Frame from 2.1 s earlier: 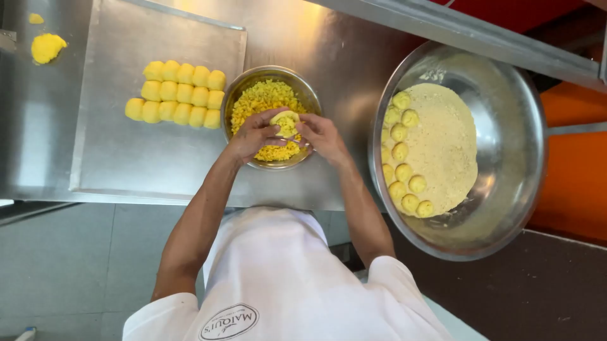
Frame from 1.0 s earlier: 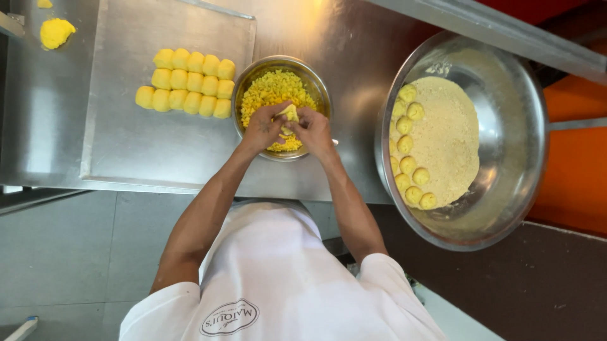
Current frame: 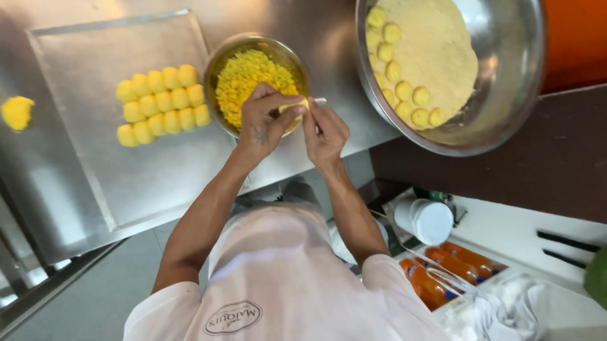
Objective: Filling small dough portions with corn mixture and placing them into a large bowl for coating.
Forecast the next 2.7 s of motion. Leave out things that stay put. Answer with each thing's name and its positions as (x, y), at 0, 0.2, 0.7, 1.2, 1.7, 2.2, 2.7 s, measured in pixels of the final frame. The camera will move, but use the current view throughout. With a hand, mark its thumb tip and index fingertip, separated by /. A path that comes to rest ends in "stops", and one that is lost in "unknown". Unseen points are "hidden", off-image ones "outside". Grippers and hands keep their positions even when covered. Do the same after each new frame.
yellow dough portion: (295, 107) (316, 111) (372, 127) (330, 137) (329, 137) (329, 136) (482, 115)
left hand: (304, 107)/(301, 94) (318, 114)/(322, 105) (396, 160)/(401, 142) (334, 143)/(334, 141) (305, 166)/(304, 160) (318, 175)/(322, 164) (417, 134)/(419, 121)
right hand: (304, 111)/(307, 101) (321, 128)/(323, 109) (388, 142)/(392, 136) (362, 129)/(359, 120) (318, 106)/(328, 90) (331, 140)/(333, 128) (491, 116)/(501, 105)

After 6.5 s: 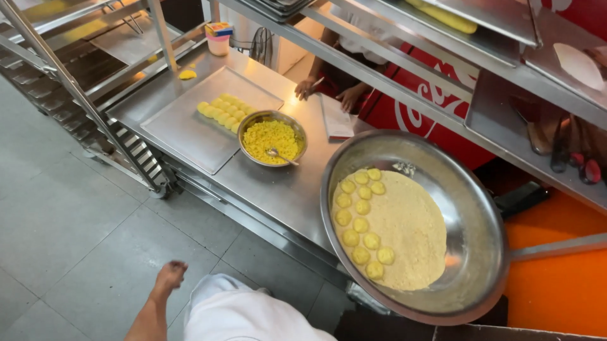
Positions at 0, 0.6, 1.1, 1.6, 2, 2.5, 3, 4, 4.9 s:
yellow dough portion: (203, 108) (203, 108) (203, 108) (203, 108) (203, 108) (207, 106) (197, 135) (252, 144) (201, 130)

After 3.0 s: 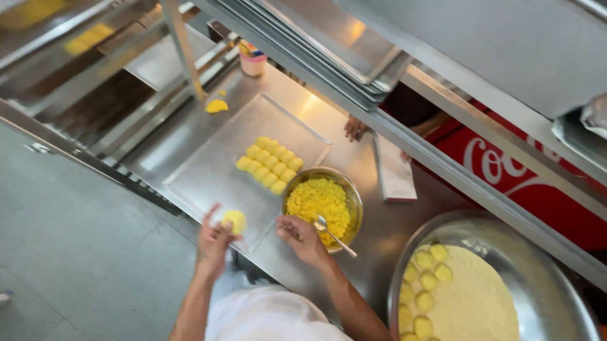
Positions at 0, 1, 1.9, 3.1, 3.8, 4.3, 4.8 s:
yellow dough portion: (233, 223) (301, 236) (236, 208) (280, 199) (304, 196) (319, 194) (311, 189)
metal spoon: (335, 237) (335, 237) hidden (330, 225) (340, 223) (324, 211) (320, 204)
left hand: (229, 225)/(217, 208) (301, 231)/(302, 228) (235, 208)/(242, 198) (279, 207)/(288, 194) (306, 198)/(306, 192) (322, 201)/(319, 187) (312, 197)/(318, 183)
right hand: (278, 230)/(278, 221) (326, 242)/(337, 234) (344, 202)/(343, 205) (332, 229)/(330, 227) (344, 231)/(342, 225) (316, 226)/(325, 216) (311, 224)/(317, 213)

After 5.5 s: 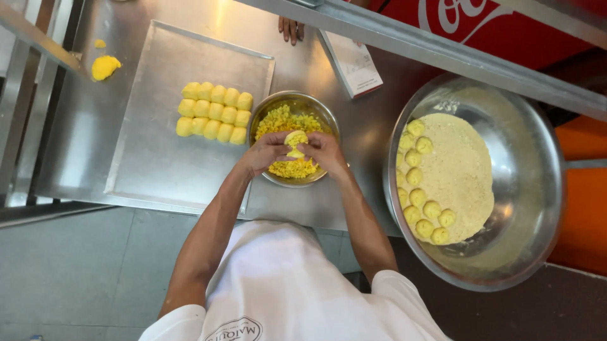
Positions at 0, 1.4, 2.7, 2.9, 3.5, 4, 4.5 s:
yellow dough portion: (296, 143) (293, 145) (282, 144) (279, 144) (290, 146) (281, 143) (278, 150)
left hand: (292, 147)/(299, 133) (288, 145)/(296, 130) (274, 144)/(281, 129) (275, 143)/(286, 128) (281, 143)/(293, 133) (274, 147)/(279, 130) (266, 149)/(279, 133)
right hand: (299, 146)/(301, 139) (295, 150)/(303, 145) (300, 142)/(293, 134) (285, 148)/(277, 131) (293, 144)/(299, 142) (283, 141)/(286, 139) (279, 151)/(286, 149)

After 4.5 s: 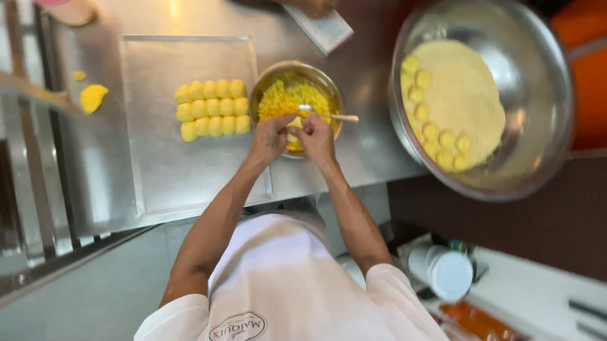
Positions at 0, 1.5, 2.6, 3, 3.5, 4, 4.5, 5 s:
yellow dough portion: (294, 129) (353, 169) (351, 162) (350, 160) (371, 177) (522, 155) (485, 155) (480, 156)
left hand: (283, 130)/(290, 112) (334, 179)/(334, 168) (309, 187)/(309, 179) (344, 175)/(346, 162) (371, 181)/(373, 170) (507, 171)/(507, 142) (476, 165)/(471, 148) (428, 170)/(425, 155)
right hand: (295, 129)/(301, 125) (356, 168)/(357, 170) (338, 145)/(352, 122) (398, 152)/(387, 149) (416, 187)/(422, 173) (523, 162)/(530, 144) (489, 156)/(481, 149) (560, 146)/(566, 130)

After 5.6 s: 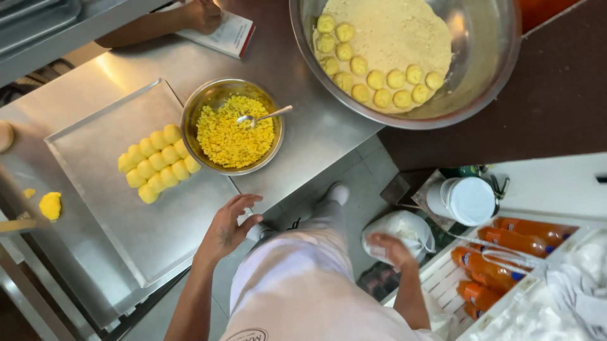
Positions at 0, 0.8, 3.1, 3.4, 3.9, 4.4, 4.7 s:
pale pink cloth: hidden hidden hidden (412, 219) (420, 167) (423, 167) (416, 170)
left hand: (262, 218)/(264, 200) (206, 199)/(198, 182) (403, 227)/(406, 215) (410, 220)/(408, 215) (421, 148)/(418, 156) (420, 159)/(430, 166) (422, 158)/(429, 157)
right hand: (376, 236)/(372, 234) (333, 182)/(334, 164) unknown

